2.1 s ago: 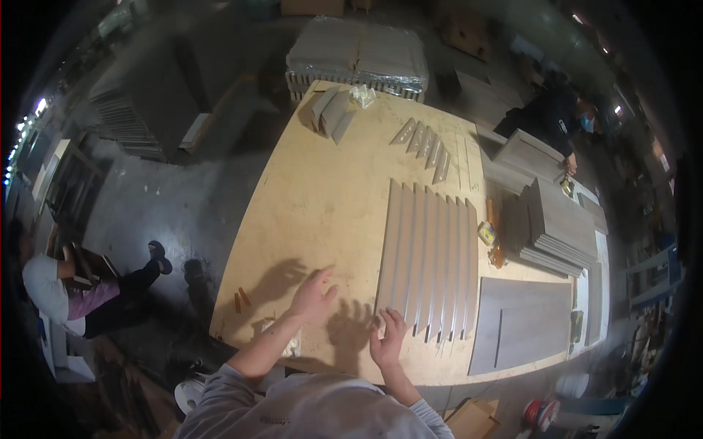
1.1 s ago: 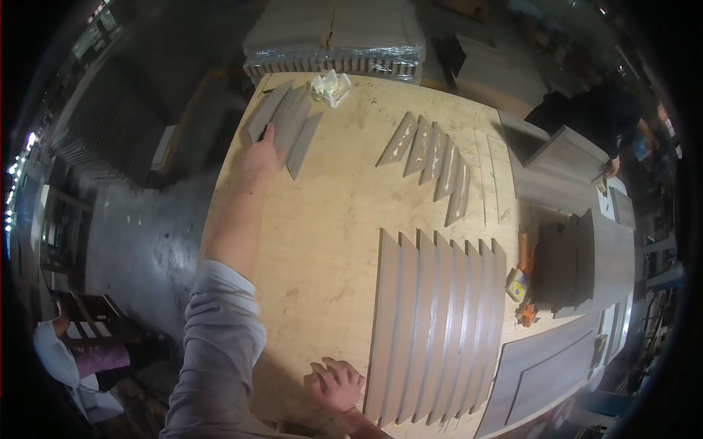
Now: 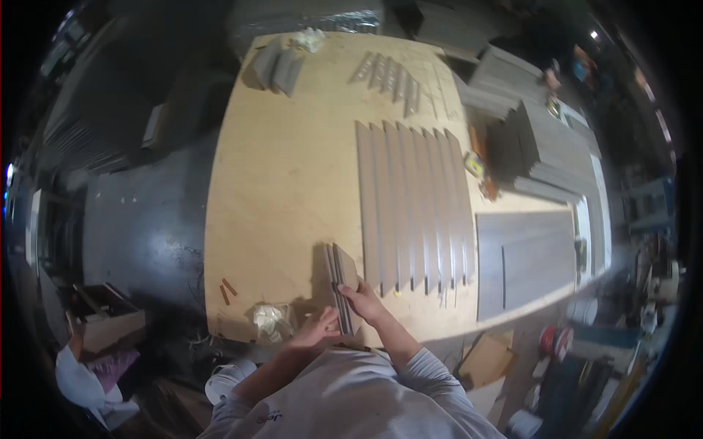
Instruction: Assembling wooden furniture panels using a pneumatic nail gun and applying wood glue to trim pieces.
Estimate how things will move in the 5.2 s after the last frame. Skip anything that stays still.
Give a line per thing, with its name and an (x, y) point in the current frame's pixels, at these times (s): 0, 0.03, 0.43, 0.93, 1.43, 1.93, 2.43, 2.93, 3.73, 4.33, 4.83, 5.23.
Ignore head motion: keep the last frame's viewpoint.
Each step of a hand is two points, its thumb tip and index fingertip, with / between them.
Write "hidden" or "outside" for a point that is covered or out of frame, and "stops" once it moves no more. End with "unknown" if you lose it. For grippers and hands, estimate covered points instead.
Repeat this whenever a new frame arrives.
bunch of short mitered trim pieces: (344, 285) (347, 293) (400, 321) (428, 318) (439, 316) (439, 319) (446, 318) (448, 323) stops
bunch of short mitered trim pieces: hidden hidden hidden hidden hidden hidden (283, 71) (283, 71) (281, 66) (356, 303) (397, 325) (396, 328)
left hand: (335, 307)/(340, 307) (336, 309)/(343, 309) (396, 334)/(390, 325) (413, 331)/(401, 323) (413, 328)/(401, 322) (415, 337)/(411, 318) (400, 324)/(396, 309) (301, 163)/(293, 145) (289, 90)/(279, 73) (340, 315)/(348, 311) (383, 333)/(375, 325) (371, 331)/(361, 320)
right hand: (342, 281)/(340, 276) (346, 290)/(343, 285) (402, 328)/(400, 321) (448, 314)/(453, 303) (468, 311)/(473, 299) (455, 324)/(464, 308) (456, 316)/(465, 303) (315, 256)/(317, 242) (312, 264)/(313, 248) (357, 309)/(360, 294) (410, 333)/(422, 315) (410, 334)/(416, 320)

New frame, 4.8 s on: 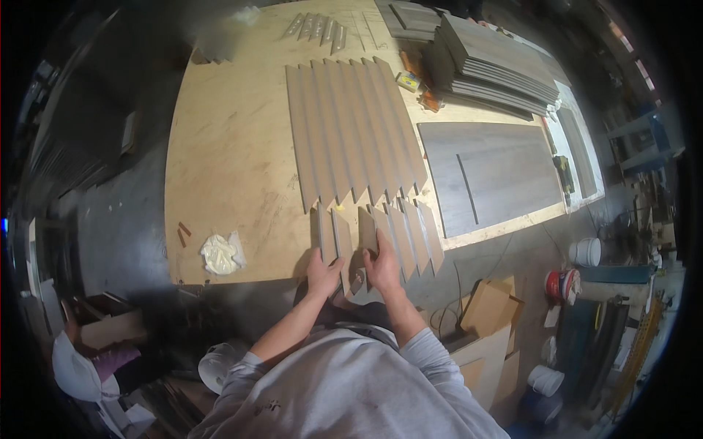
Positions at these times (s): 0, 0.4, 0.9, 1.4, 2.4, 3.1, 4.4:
plastic bag of cream-colored glue: (221, 254) (221, 254) (221, 254) (221, 254) (253, 209) (383, 174) (405, 65)
left hand: (338, 258)/(329, 252) (324, 258)/(314, 248) (320, 267)/(309, 252) (229, 281)/(209, 268) (257, 241)/(257, 205) (316, 177)/(317, 156) (265, 133)/(256, 118)
right hand: (365, 252)/(376, 232) (366, 256)/(369, 237) (358, 258)/(365, 236) (298, 273)/(294, 254) (264, 216)/(274, 201) (389, 170)/(380, 156) (395, 61)/(407, 62)

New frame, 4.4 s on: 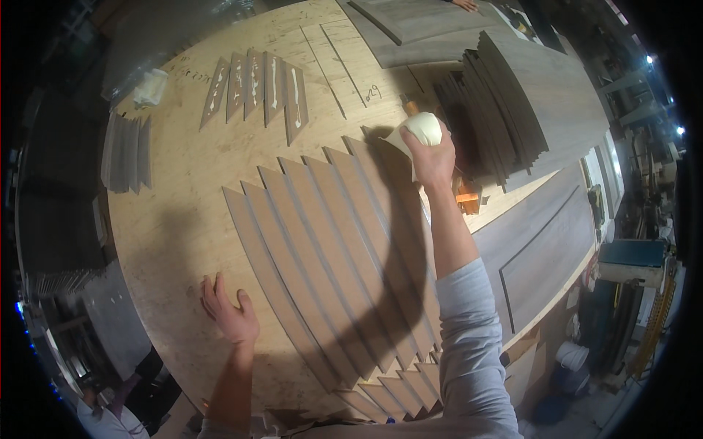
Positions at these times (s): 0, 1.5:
plastic bag of cream-colored glue: (420, 134) (481, 312)
left hand: (240, 294)/(218, 277) (232, 279)/(210, 262)
right hand: (403, 132)/(419, 122) (468, 310)/(482, 299)

